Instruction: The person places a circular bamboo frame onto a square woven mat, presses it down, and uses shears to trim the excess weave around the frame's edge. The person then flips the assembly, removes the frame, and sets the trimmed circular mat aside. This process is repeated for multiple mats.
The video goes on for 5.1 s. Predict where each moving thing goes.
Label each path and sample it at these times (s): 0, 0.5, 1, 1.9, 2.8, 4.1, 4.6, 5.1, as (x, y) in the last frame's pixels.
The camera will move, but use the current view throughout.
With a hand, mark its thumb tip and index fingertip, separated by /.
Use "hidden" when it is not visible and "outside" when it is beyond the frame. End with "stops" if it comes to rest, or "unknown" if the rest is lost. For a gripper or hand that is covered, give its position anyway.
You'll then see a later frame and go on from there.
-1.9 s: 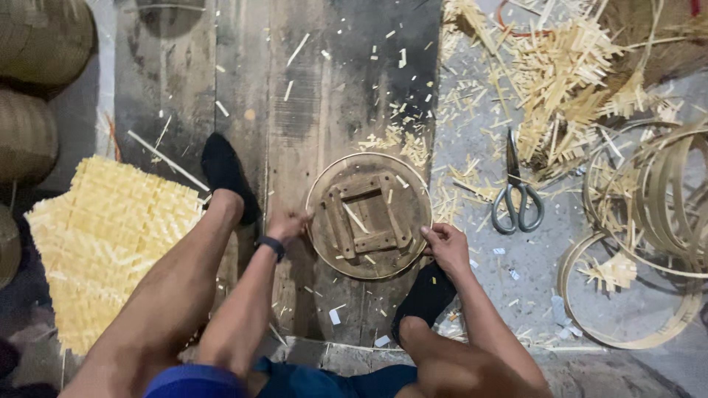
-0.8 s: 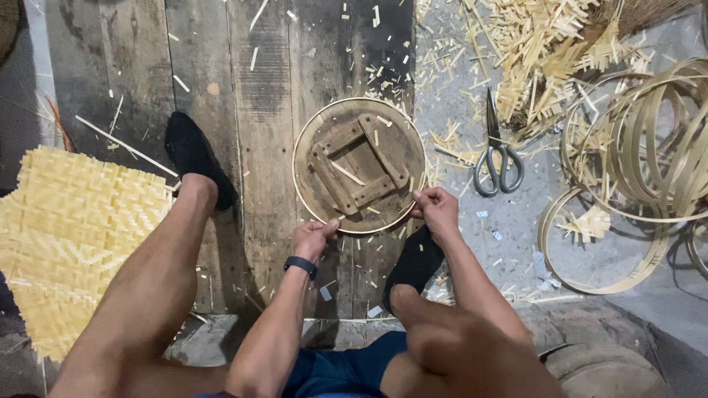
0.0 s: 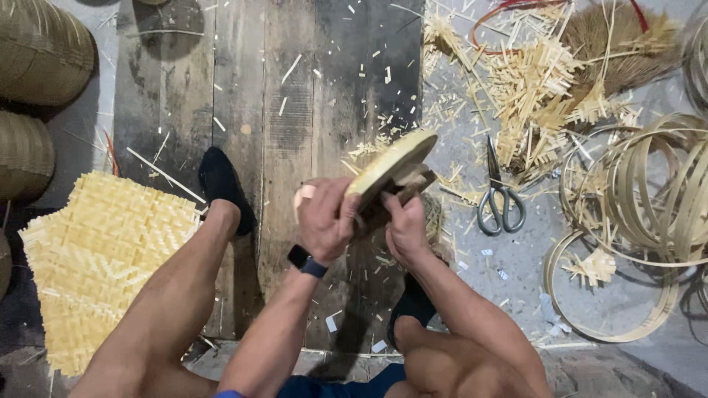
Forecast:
round wooden mold with square handle frame: (398, 179) (419, 235) (427, 245) (390, 204) (376, 244) (358, 181) hidden hidden
round woven bamboo tray: (385, 166) (323, 173) (333, 77) outside stops
square woven bamboo mat: (116, 254) (116, 254) (116, 254) (113, 275) (334, 175) (408, 194) (371, 183) (361, 188)
left hand: (360, 195)/(352, 179) (278, 178)/(275, 177) (310, 145)/(318, 151) (205, 292)/(188, 290) (308, 252)/(324, 227) (383, 247)/(384, 247) (314, 196)/(304, 189) (309, 200)/(294, 197)
right hand: (386, 194)/(383, 183) (462, 230)/(438, 213) (472, 242)/(447, 228) (435, 224)/(425, 211) (462, 201)/(430, 207) (376, 225)/(381, 194) (365, 222)/(367, 190) (616, 197)/(655, 194)

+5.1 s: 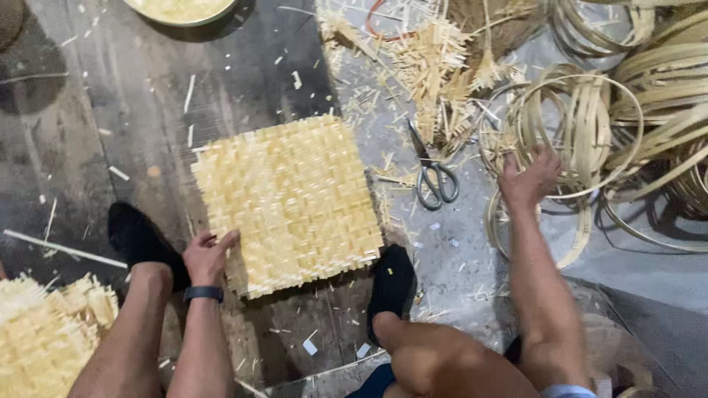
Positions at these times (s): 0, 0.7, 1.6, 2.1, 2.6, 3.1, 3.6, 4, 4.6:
square woven bamboo mat: (288, 205) (275, 202) (299, 196) stops
thin bamboo hoop: (575, 135) (556, 145) (253, 186) (296, 217) (300, 234) (297, 246) (282, 204) (287, 206) (293, 206)
left hand: (233, 235)/(215, 236) (223, 233)/(187, 234) (162, 226)/(184, 208) (194, 215)/(210, 233) (207, 221)/(218, 241) (195, 224)/(204, 245) (200, 222)/(210, 226) (227, 230)/(223, 224) (233, 226)/(225, 222)
right hand: (509, 158)/(536, 149) (512, 204)/(511, 198) (374, 163)/(353, 162) (375, 140)/(390, 166) (354, 159)/(347, 141) (343, 182)/(332, 167) (353, 186)/(355, 170) (356, 186)/(361, 177) (360, 185)/(365, 180)

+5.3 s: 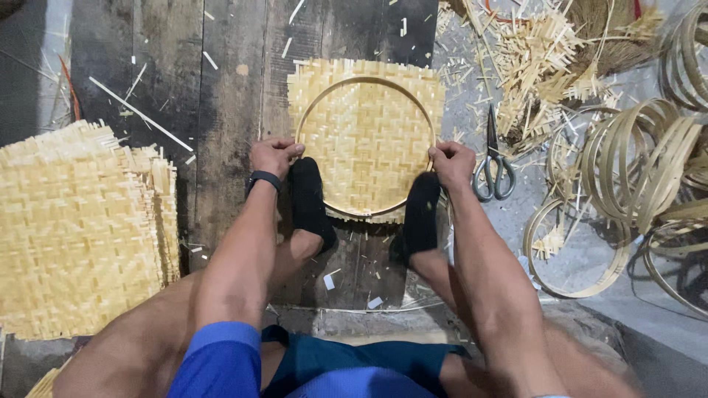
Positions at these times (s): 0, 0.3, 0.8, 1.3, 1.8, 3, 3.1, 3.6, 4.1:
square woven bamboo mat: (365, 140) (365, 140) (367, 141) (366, 143) (369, 150) (365, 155) (363, 153) (369, 158) (368, 161)
thin bamboo hoop: (365, 146) (365, 145) (373, 145) (369, 152) (371, 149) (366, 155) (364, 154) (373, 159) (374, 159)
left hand: (300, 148)/(294, 143) (305, 129)/(293, 116) (357, 74)/(355, 75) (360, 77)/(360, 73) (365, 69)/(360, 74) (362, 79)/(353, 81) (362, 80)/(354, 81) (359, 73)/(350, 65) (309, 123)/(305, 137)
right hand: (433, 150)/(435, 150) (417, 151)/(432, 131) (347, 210)/(347, 161) (347, 180)/(355, 148) (394, 72)/(393, 84) (382, 70)/(394, 69) (364, 78)/(382, 72) (362, 43)/(355, 58) (318, 89)/(346, 94)

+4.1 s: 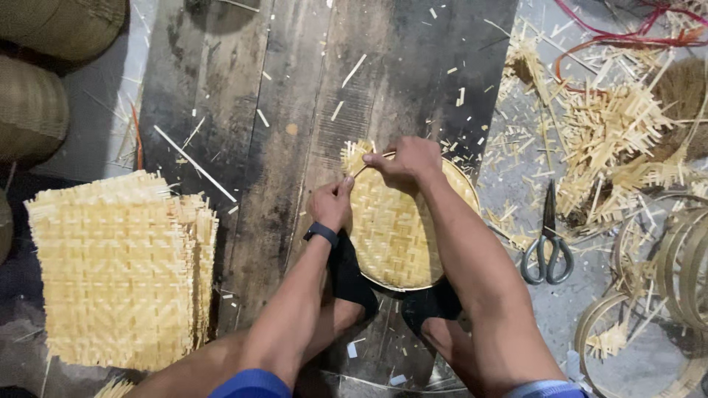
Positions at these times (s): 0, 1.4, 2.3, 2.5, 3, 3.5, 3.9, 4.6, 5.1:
round wooden mold with square handle frame: hidden hidden hidden (423, 216) (407, 238) (403, 235) (431, 248) (426, 245) (430, 236)
square woven bamboo mat: (404, 221) (395, 194) (417, 191) (419, 210) (404, 231) (399, 228) (429, 243) (424, 240) (429, 234)
thin bamboo hoop: (410, 221) (395, 195) (414, 204) (419, 216) (404, 236) (400, 232) (428, 246) (423, 244) (427, 236)
metal shears: (549, 238) (549, 238) (549, 238) (549, 238) (549, 238) (549, 238) (549, 238) (543, 241) (513, 250)
left hand: (349, 181)/(344, 192) (314, 191)/(311, 194) (311, 195)/(326, 180) (337, 197)/(345, 197) (395, 242)/(364, 228) (397, 280)/(401, 255) (392, 273)/(412, 257) (468, 230)/(417, 202) (465, 264)/(451, 220)
right hand: (361, 161)/(389, 162) (550, 262)/(558, 256) (550, 226)/(514, 202) (510, 216)/(485, 211) (425, 232)/(449, 197) (418, 221)/(401, 196) (446, 241)/(449, 211) (531, 271)/(549, 262) (504, 264)/(525, 250)

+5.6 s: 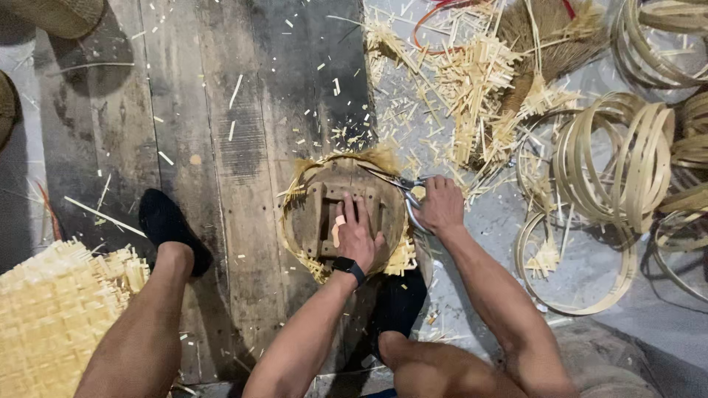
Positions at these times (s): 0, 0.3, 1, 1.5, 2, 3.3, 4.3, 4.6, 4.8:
metal shears: (407, 186) (424, 198) (406, 173) (401, 174) (397, 180) (423, 196) (416, 193) (404, 191) (425, 191)
left hand: (380, 235)/(358, 197) (372, 247)/(365, 203) (357, 245)/(370, 207) (346, 249)/(366, 220) (379, 242)/(352, 207) (353, 253)/(343, 218) (371, 257)/(360, 211) (368, 259)/(360, 212) (354, 259)/(358, 217)
right hand: (412, 201)/(429, 187) (429, 209)/(446, 200) (420, 188)/(433, 175) (416, 189)/(429, 175) (405, 194)/(423, 181) (426, 210)/(436, 193) (428, 202)/(435, 195) (406, 195)/(422, 188) (423, 201)/(441, 195)

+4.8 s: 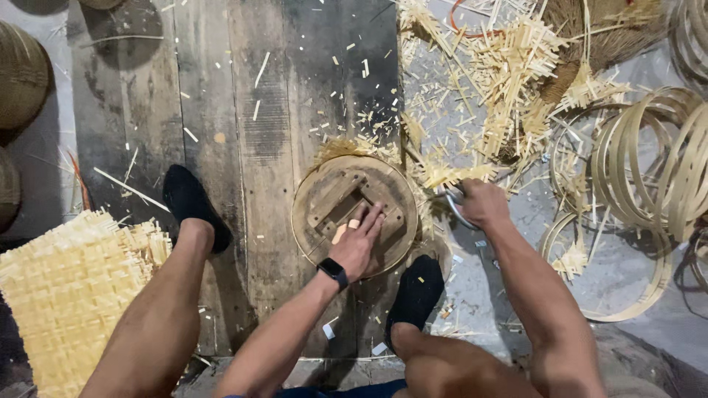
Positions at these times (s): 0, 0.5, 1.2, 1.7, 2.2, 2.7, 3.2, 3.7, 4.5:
round wooden mold with square handle frame: (355, 216) (354, 216) (360, 219) (359, 216) (360, 216) (363, 222) (363, 228) (359, 224) (364, 229)
thin bamboo hoop: (355, 217) (354, 217) (360, 220) (359, 217) (360, 217) (363, 223) (363, 229) (359, 224) (364, 229)
metal shears: (450, 192) (428, 181) (439, 194) (452, 187) (429, 182) (428, 183) (425, 186) (470, 167) (472, 175)
triangular woven offcut: hidden hidden hidden (391, 199) (391, 199) (391, 199) (391, 199) (411, 184) hidden
left hand: (371, 255)/(379, 213) (404, 232)/(367, 201) (400, 255)/(377, 216) (385, 265)/(377, 222) (379, 272)/(377, 227) (372, 274)/(379, 235) (359, 275)/(373, 249) (391, 217)/(374, 188) (375, 175)/(366, 168)
right hand: (447, 201)/(466, 196) (439, 192)/(443, 182) (445, 204)/(462, 195) (446, 205)/(467, 191) (440, 196)/(450, 188) (437, 200)/(448, 179) (431, 200)/(444, 183) (466, 194)/(491, 182) (409, 208)/(412, 210)

